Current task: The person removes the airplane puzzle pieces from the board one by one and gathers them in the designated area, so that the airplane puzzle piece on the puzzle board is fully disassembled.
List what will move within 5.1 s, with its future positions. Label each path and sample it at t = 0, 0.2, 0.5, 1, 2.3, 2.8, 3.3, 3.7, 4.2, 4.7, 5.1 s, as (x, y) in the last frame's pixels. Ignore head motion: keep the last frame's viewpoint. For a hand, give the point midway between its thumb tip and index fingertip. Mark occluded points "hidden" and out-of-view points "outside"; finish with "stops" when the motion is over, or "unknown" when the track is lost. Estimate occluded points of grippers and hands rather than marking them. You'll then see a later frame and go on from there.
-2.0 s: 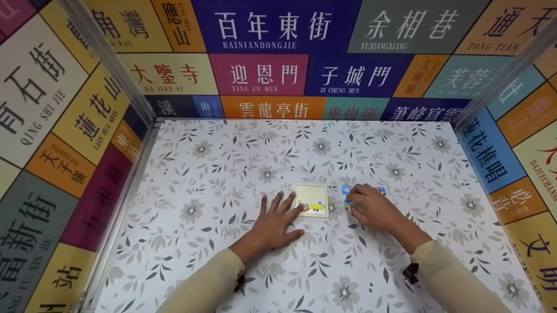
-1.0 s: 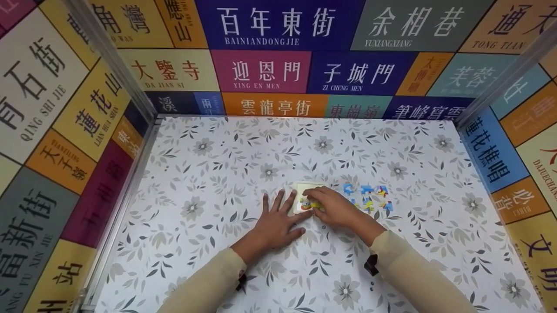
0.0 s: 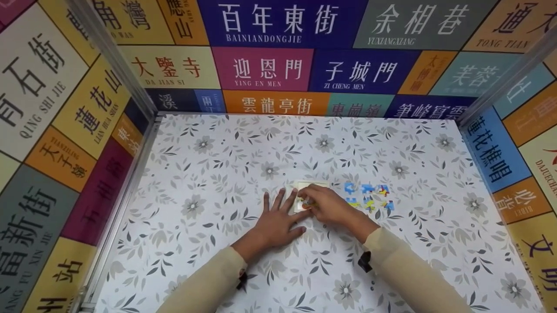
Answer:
white puzzle piece with red patch: (300, 205) (300, 205) (300, 205) (299, 205) (334, 207) (349, 215) (354, 220) stops
right hand: (306, 196) (307, 196) (305, 194) (302, 196) (338, 198) (355, 212) (359, 218) stops

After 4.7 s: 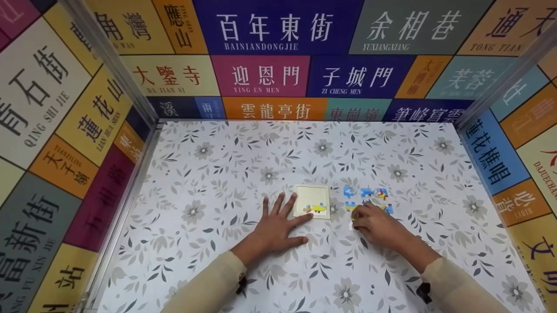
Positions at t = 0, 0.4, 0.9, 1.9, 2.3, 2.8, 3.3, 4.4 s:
right hand: (359, 222) (359, 222) (349, 217) (317, 198) (315, 198) (317, 202) stops

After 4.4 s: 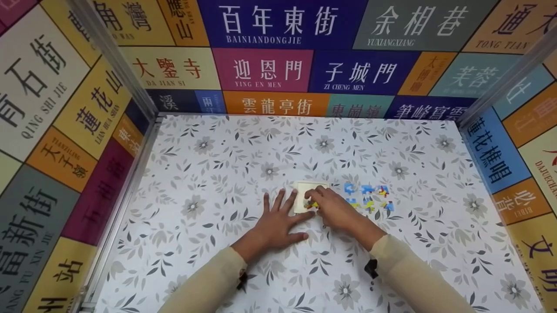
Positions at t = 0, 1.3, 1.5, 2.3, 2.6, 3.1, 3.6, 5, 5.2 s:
yellow puzzle piece with red marks: (312, 205) (312, 205) (313, 204) (324, 206) (336, 208) (356, 214) (367, 221) stops
right hand: (317, 200) (315, 202) (315, 203) (326, 202) (340, 204) (359, 212) (374, 220) stops

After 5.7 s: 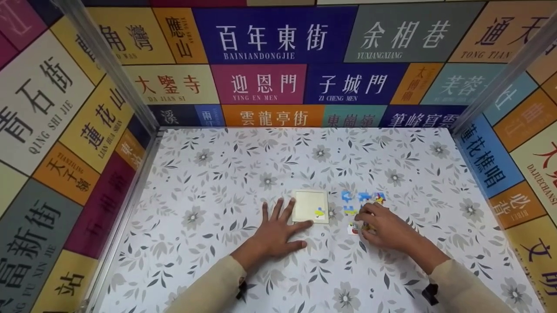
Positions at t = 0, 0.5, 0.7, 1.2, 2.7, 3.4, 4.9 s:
white and yellow corner puzzle piece: (320, 214) (320, 214) (320, 214) (320, 214) (318, 214) (318, 215) (358, 220)
right hand: (362, 221) (344, 213) (339, 211) (328, 208) (320, 210) (320, 212) (358, 217)

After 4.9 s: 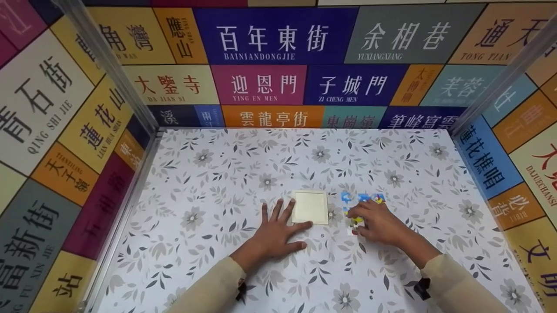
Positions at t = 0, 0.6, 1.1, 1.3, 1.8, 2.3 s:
white and yellow corner puzzle piece: (358, 221) (381, 225) (389, 229) (389, 229) (391, 230) hidden
right hand: (358, 218) (380, 224) (390, 228) stops

